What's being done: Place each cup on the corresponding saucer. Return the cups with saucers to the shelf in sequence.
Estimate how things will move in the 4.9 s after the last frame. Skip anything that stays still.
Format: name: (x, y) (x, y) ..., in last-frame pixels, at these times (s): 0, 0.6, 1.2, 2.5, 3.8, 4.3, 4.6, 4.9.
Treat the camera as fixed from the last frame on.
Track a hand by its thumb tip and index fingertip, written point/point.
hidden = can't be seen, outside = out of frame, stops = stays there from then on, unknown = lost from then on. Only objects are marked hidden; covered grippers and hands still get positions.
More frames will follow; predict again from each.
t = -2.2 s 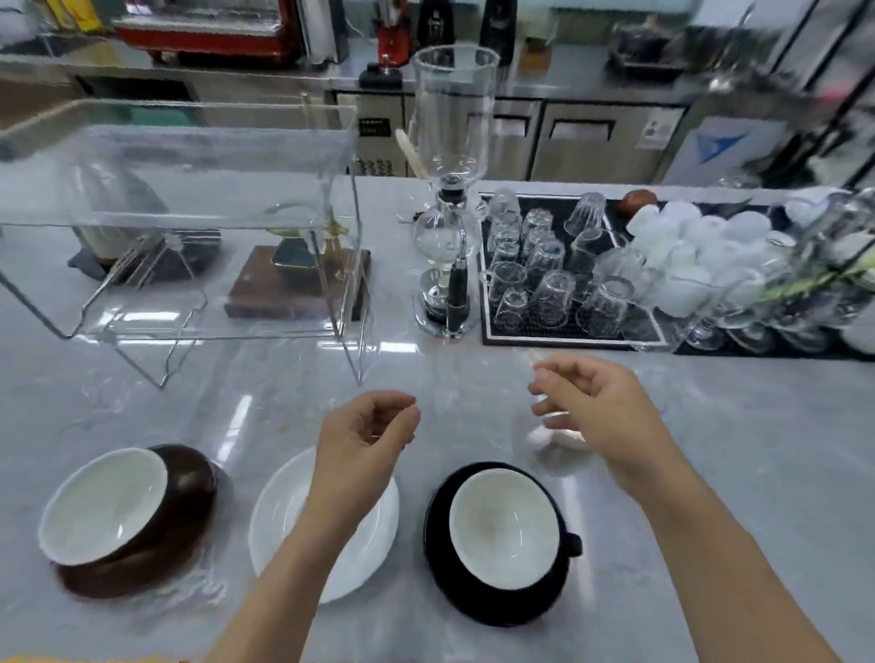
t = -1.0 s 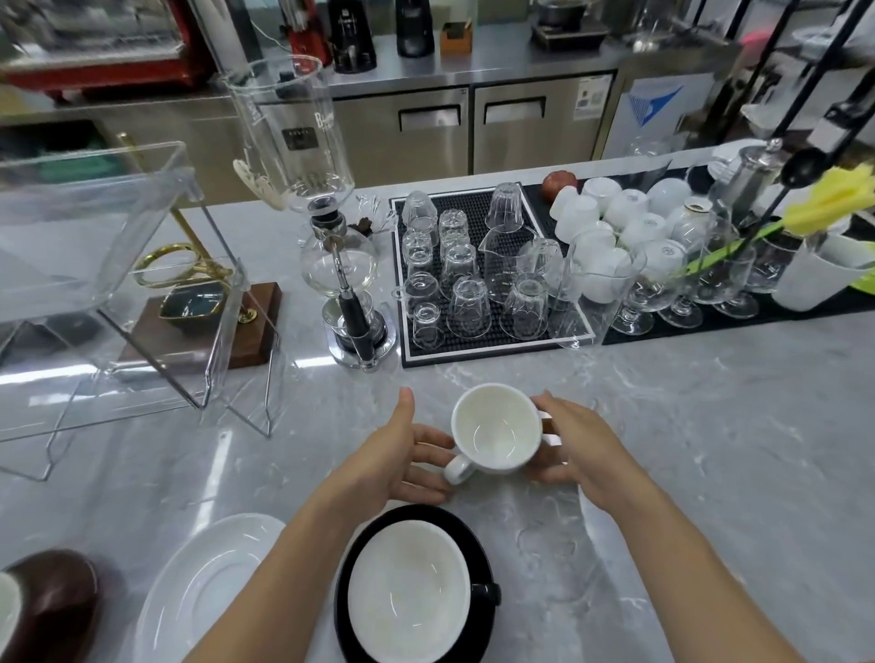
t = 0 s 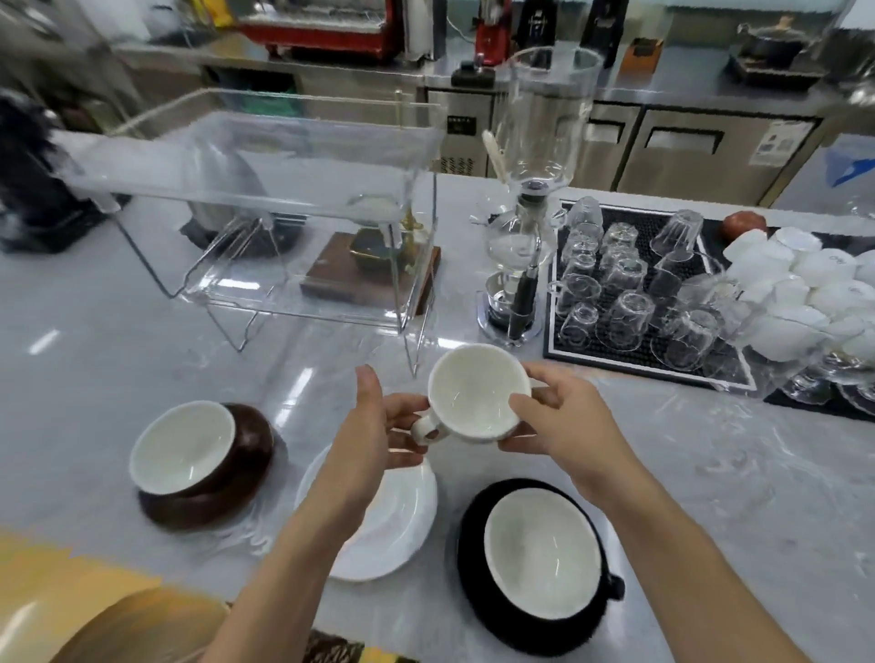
white cup: (477, 394) (362, 468) (356, 487) (366, 486) (302, 377) (264, 288) (284, 246) (297, 226)
white saucer: (376, 511) (376, 511) (376, 511) (363, 524) (310, 421) (272, 337) (291, 293) (302, 271)
left hand: (360, 365)/(436, 402) (240, 458)/(327, 475) (232, 477)/(315, 497) (271, 487)/(297, 494) (253, 392)/(259, 394) (216, 283)/(216, 292) (239, 235)/(241, 246) (262, 223)/(262, 227)
right hand: (512, 399)/(502, 368) (393, 462)/(388, 436) (385, 484)/(382, 459) (388, 451)/(394, 446) (337, 337)/(319, 342) (305, 252)/(302, 254) (322, 217)/(325, 225) (331, 202)/(332, 207)

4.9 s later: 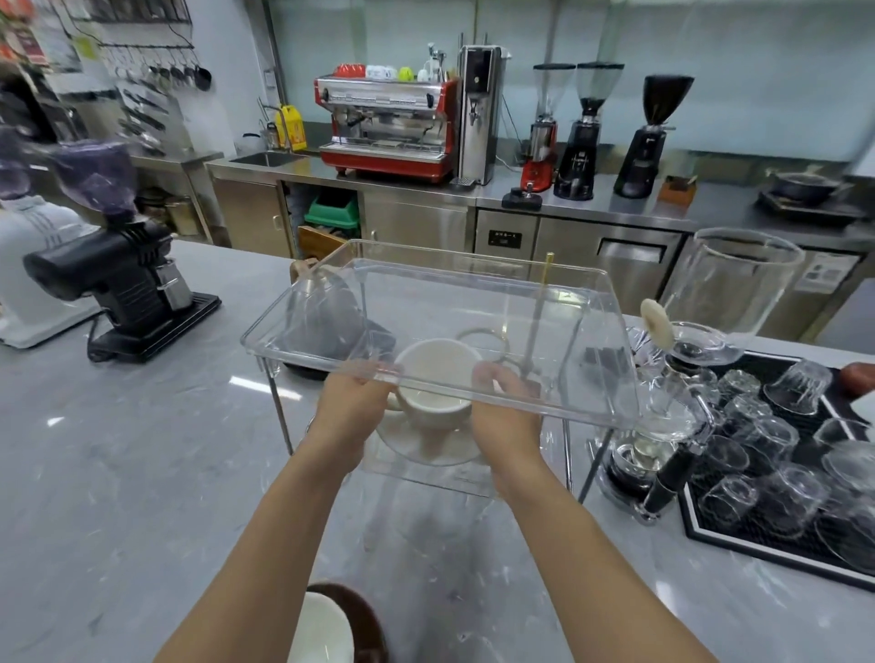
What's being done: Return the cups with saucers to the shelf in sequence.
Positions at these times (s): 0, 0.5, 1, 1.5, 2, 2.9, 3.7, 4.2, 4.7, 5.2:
white saucer: (433, 428) (440, 415) stops
brown cup: (321, 633) (321, 633) (321, 633) (321, 633) (321, 633) (300, 662) outside outside (224, 613) (109, 426)
brown saucer: (358, 632) (358, 632) (358, 632) (358, 632) (358, 632) (351, 658) outside outside (281, 609) (202, 455)
left hand: (399, 374)/(403, 382) (409, 356)/(408, 368) (354, 384)/(362, 385) (218, 576)/(253, 563) outside/(192, 662) outside/(215, 655) outside outside (148, 611)/(157, 616) (19, 390)/(31, 407)
right hand: (480, 360)/(471, 360) (487, 349)/(473, 360) (464, 394)/(480, 364) (402, 548)/(412, 505) (374, 615)/(380, 587) (337, 638)/(367, 608) (337, 646)/(359, 620) (336, 647)/(358, 623) (279, 578)/(323, 537) (208, 377)/(237, 388)

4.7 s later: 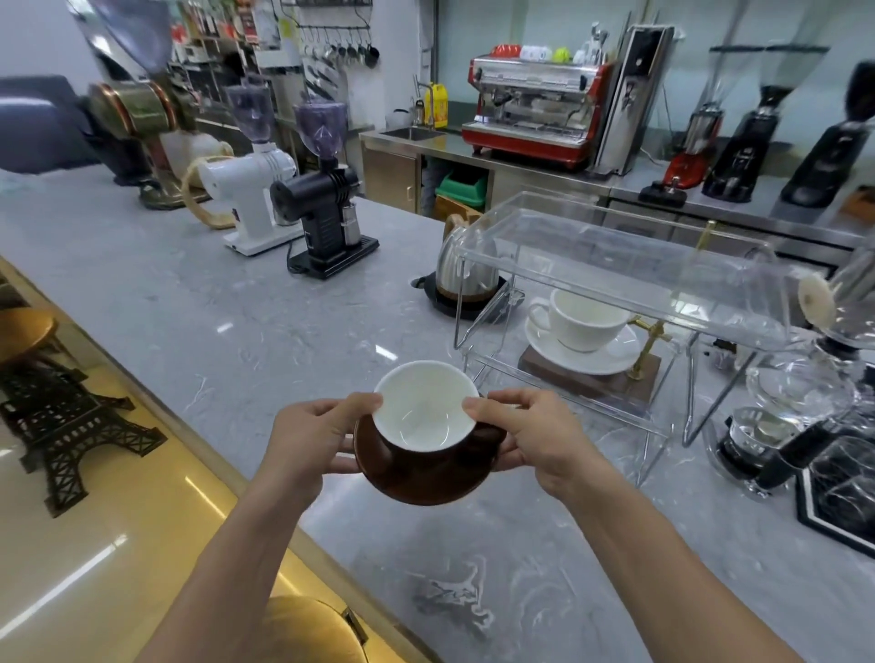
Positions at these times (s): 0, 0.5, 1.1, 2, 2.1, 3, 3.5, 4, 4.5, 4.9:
brown cup: (427, 413) (432, 254) (567, 147) (549, 198) stops
brown saucer: (425, 458) (431, 307) (555, 196) (541, 233) (541, 234) (543, 235) (534, 227) stops
left hand: (377, 401)/(376, 411) (368, 229)/(352, 250) (524, 121)/(486, 142) (517, 173)/(489, 184) (518, 173)/(490, 183) (524, 168)/(498, 186) (536, 154)/(516, 163) (683, 269)/(652, 241) (744, 527)/(714, 510) outside/(773, 642)
right hand: (462, 404)/(481, 399) (480, 236)/(483, 253) (610, 133)/(617, 157) (582, 192)/(598, 213) (582, 193)/(598, 213) (591, 183)/(601, 219) (634, 172)/(654, 194) (707, 275)/(729, 226) (859, 567)/outside outside

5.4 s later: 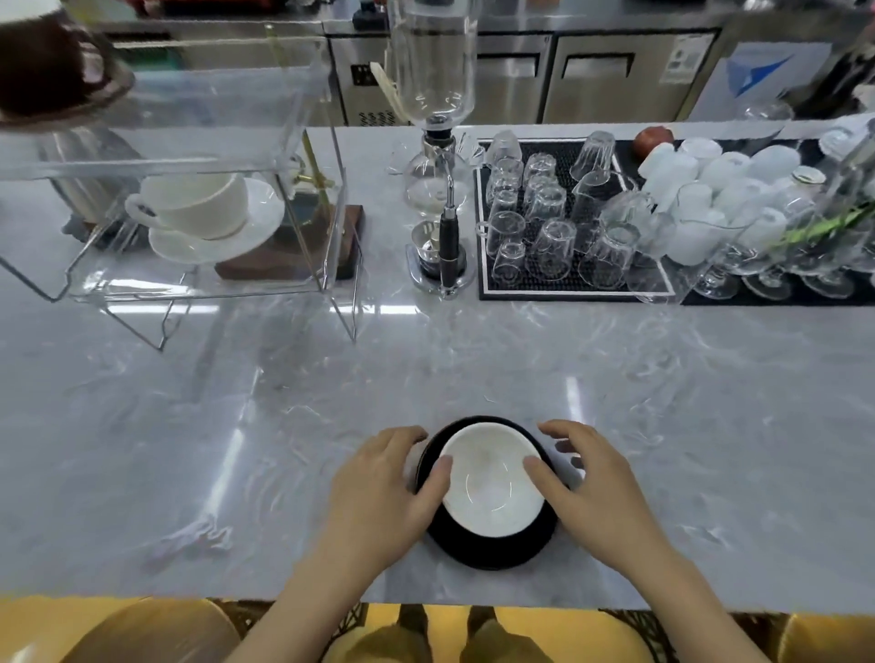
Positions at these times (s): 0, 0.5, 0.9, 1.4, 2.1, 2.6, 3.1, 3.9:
black cup with white interior: (491, 480) (492, 480) (491, 481) (462, 456) (284, 346) (83, 143) outside outside
black saucer: (488, 503) (489, 500) (489, 500) (463, 472) (310, 343) (126, 122) outside (195, 61)
left hand: (449, 458)/(427, 428) (444, 478)/(415, 446) (447, 487)/(433, 490) (409, 463)/(398, 466) (209, 375)/(215, 342) (1, 201)/outside outside (96, 5)/(126, 89)
right hand: (527, 457)/(535, 423) (532, 470)/(541, 444) (531, 477)/(535, 474) (503, 454)/(508, 448) (359, 349)/(368, 299) (220, 153)/(240, 71) outside outside

